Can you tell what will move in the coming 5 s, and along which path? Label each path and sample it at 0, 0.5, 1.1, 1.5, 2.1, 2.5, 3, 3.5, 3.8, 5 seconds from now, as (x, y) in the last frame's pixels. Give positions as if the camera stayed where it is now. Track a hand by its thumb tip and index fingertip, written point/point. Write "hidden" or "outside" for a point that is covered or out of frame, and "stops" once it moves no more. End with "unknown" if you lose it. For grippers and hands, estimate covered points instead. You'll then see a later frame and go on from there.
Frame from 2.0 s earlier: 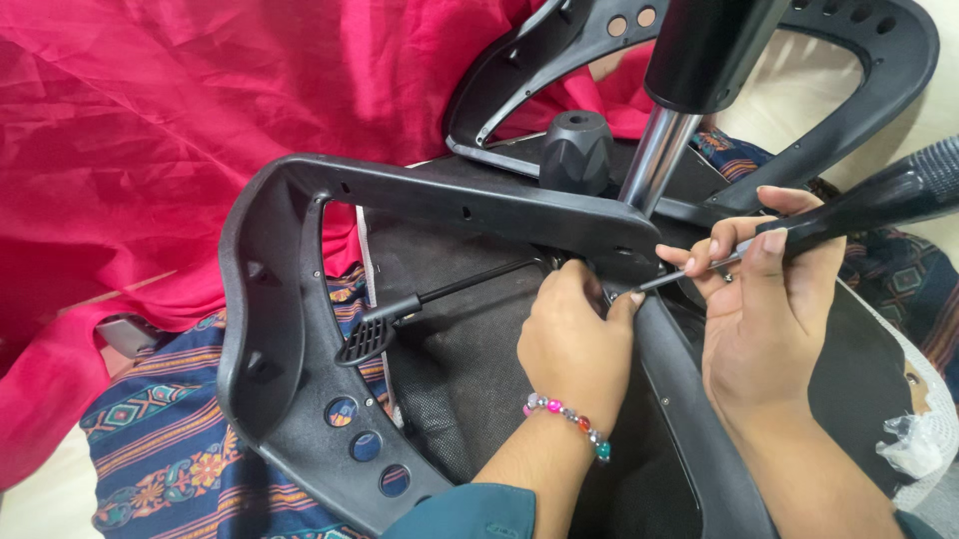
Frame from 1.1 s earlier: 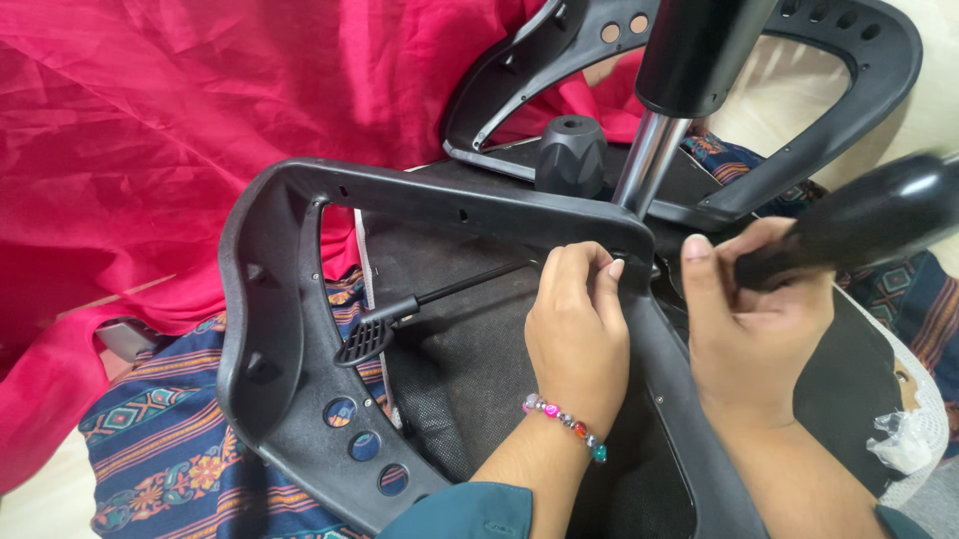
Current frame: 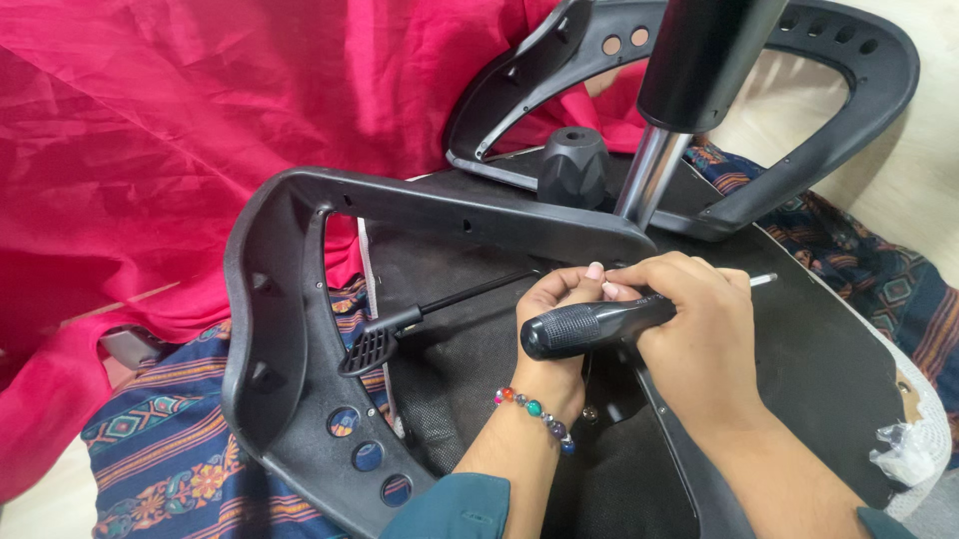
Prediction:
black-handled screwdriver: (629, 316) (690, 306) (756, 294) (751, 305) (791, 298) (834, 295) (689, 312) (700, 285) (670, 309) (871, 273)
black plastic chair armrest frame: (444, 222) (440, 227) (438, 240) (438, 240) (431, 246) (410, 253) (398, 254) (384, 195) (370, 197) (345, 221)
left hand: (595, 268)/(606, 278) (594, 281)/(601, 297) (599, 285)/(600, 301) (599, 284)/(601, 300) (655, 359)/(636, 378) (646, 357)/(628, 362) (640, 354)/(613, 358) (663, 322)/(635, 315) (647, 309)/(628, 299) (649, 327)/(591, 295)
right hand: (614, 289)/(616, 287) (682, 266)/(689, 264) (755, 313)/(767, 287) (747, 321)/(750, 292) (789, 298)/(794, 290) (789, 278)/(786, 284) (655, 334)/(669, 339) (669, 311)/(671, 296) (677, 317)/(662, 280) (731, 263)/(770, 238)

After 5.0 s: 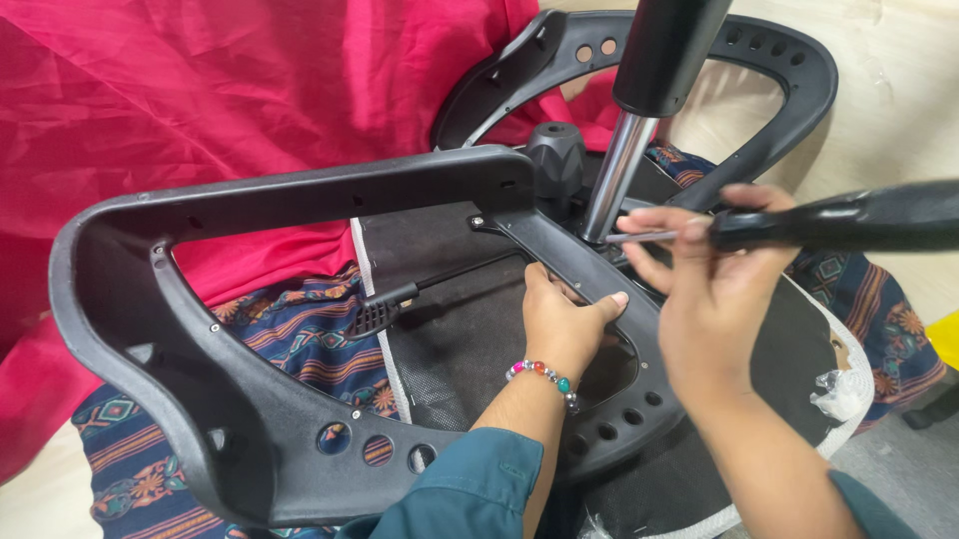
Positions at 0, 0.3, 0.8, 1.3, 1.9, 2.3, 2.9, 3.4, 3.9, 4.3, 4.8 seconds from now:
black-handled screwdriver: (809, 228) (759, 219) (705, 202) (684, 201) (649, 195) (643, 197) (637, 196) (632, 193) (648, 168) (648, 180) (613, 192)
left hand: (623, 298)/(569, 272) (622, 298)/(571, 273) (621, 300)/(570, 276) (621, 292)/(564, 270) (626, 274)/(565, 276) (623, 279)/(564, 274) (603, 280)/(569, 289) (570, 273)/(576, 278) (575, 266)/(578, 292) (572, 274)/(578, 291) (570, 267)/(577, 289)
right hand: (695, 225)/(727, 203) (654, 238)/(683, 217) (620, 239)/(647, 212) (608, 248)/(629, 216) (594, 248)/(603, 225) (598, 243)/(592, 214) (597, 245)/(605, 215) (602, 250)/(589, 218) (608, 225)/(594, 204) (599, 235)/(624, 219) (586, 248)/(592, 231)

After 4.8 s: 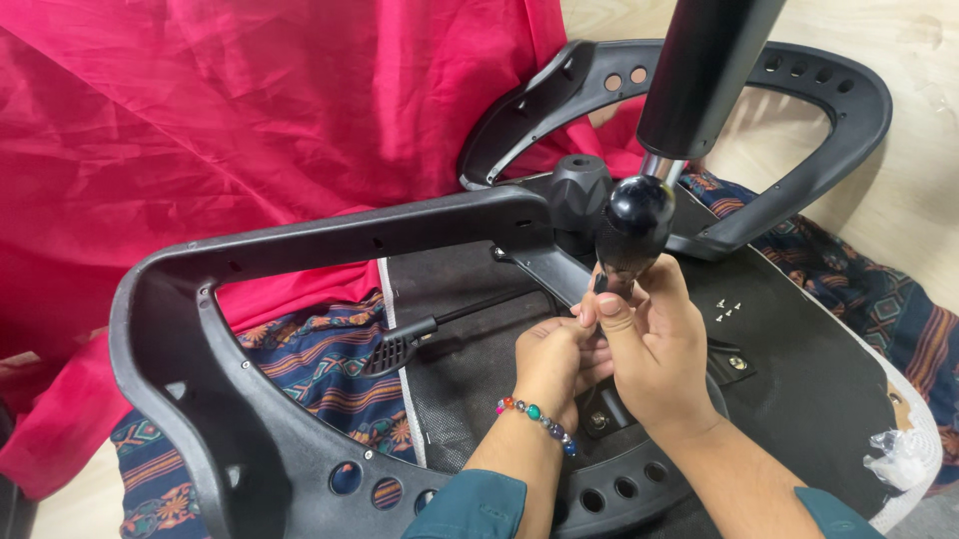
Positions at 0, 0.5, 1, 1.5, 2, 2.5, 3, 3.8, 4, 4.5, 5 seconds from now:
black-handled screwdriver: (629, 240) (634, 246) (637, 276) (704, 257) (672, 252) (687, 247) (674, 230) (643, 246) (658, 224) (682, 233) (739, 230)
black plastic chair armrest frame: (354, 241) (354, 243) (369, 235) stops
left hand: (590, 306)/(597, 329) (594, 312)/(598, 331) (608, 327)/(607, 335) (609, 308)/(609, 338) (592, 295)/(609, 337) stops
right hand: (600, 296)/(607, 278) (622, 296)/(605, 272) (642, 312)/(606, 291) (655, 304)/(664, 276) (648, 301)/(632, 281) (669, 292)/(636, 279) (687, 259)/(634, 265) (662, 294)/(613, 271) (678, 280)/(630, 263) (694, 268)/(632, 281) (706, 240)/(687, 303)

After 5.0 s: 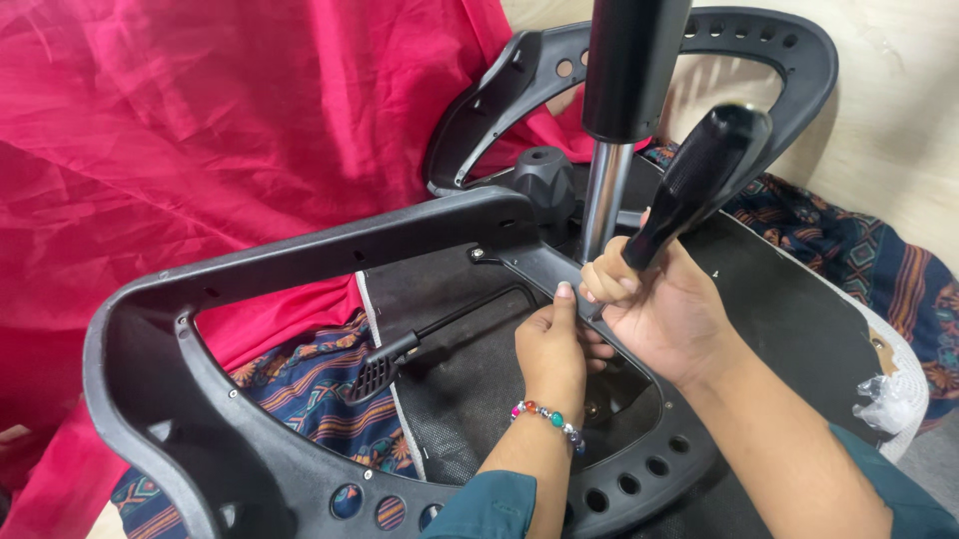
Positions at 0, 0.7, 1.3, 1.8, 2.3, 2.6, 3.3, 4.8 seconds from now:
black-handled screwdriver: (682, 202) (628, 190) (634, 197) (657, 174) (595, 194) (571, 202) (648, 203) (657, 234)
left hand: (563, 285)/(586, 324) (571, 287)/(595, 317) (571, 284)/(593, 317) (569, 282)/(588, 320) (566, 282)/(587, 318) (568, 286)/(586, 318) (574, 286)/(592, 320) (582, 298)/(599, 323)
right hand: (653, 216)/(643, 279) (656, 239)/(605, 236) (653, 250)/(603, 246) (687, 205)/(614, 208) (595, 249)/(574, 234) (576, 267)/(585, 242) (639, 263)/(603, 249) (612, 287)/(616, 257)

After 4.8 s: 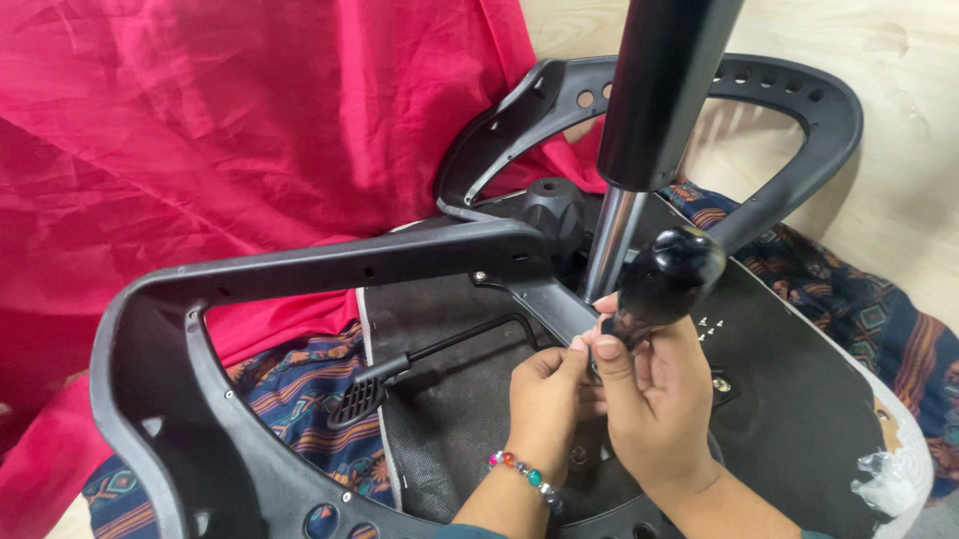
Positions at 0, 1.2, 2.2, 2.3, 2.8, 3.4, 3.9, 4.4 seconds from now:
black-handled screwdriver: (655, 290) (605, 261) (608, 254) (628, 247) (563, 273) (583, 278) (623, 249) (622, 252)
right hand: (605, 341)/(611, 309) (612, 318)/(585, 302) (617, 322)/(607, 286) (626, 310)/(619, 283) (599, 323)/(577, 302) (618, 312)/(576, 304) (613, 313)/(620, 273) (632, 302)/(605, 295)

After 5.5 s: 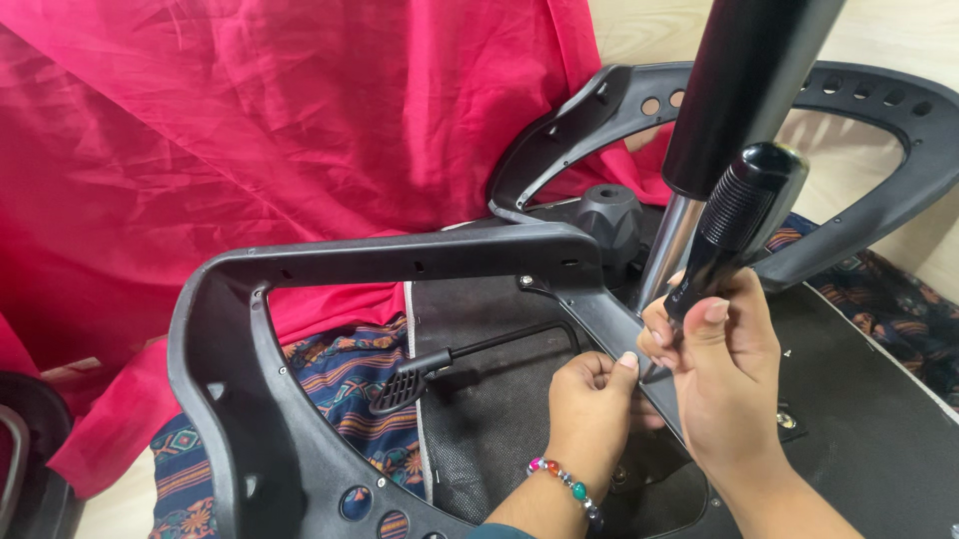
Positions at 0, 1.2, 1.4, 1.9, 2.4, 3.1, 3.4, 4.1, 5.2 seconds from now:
black-handled screwdriver: (722, 243) (668, 287) (672, 281) (665, 275) (632, 295) (729, 259) (681, 260) (666, 269) (695, 258)
right hand: (719, 298)/(693, 294) (629, 341)/(660, 320) (632, 346)/(672, 307) (651, 340)/(639, 316) (649, 357)/(642, 311) (728, 308)/(672, 301) (682, 320)/(667, 292) (699, 311)/(643, 298) (709, 301)/(651, 303)

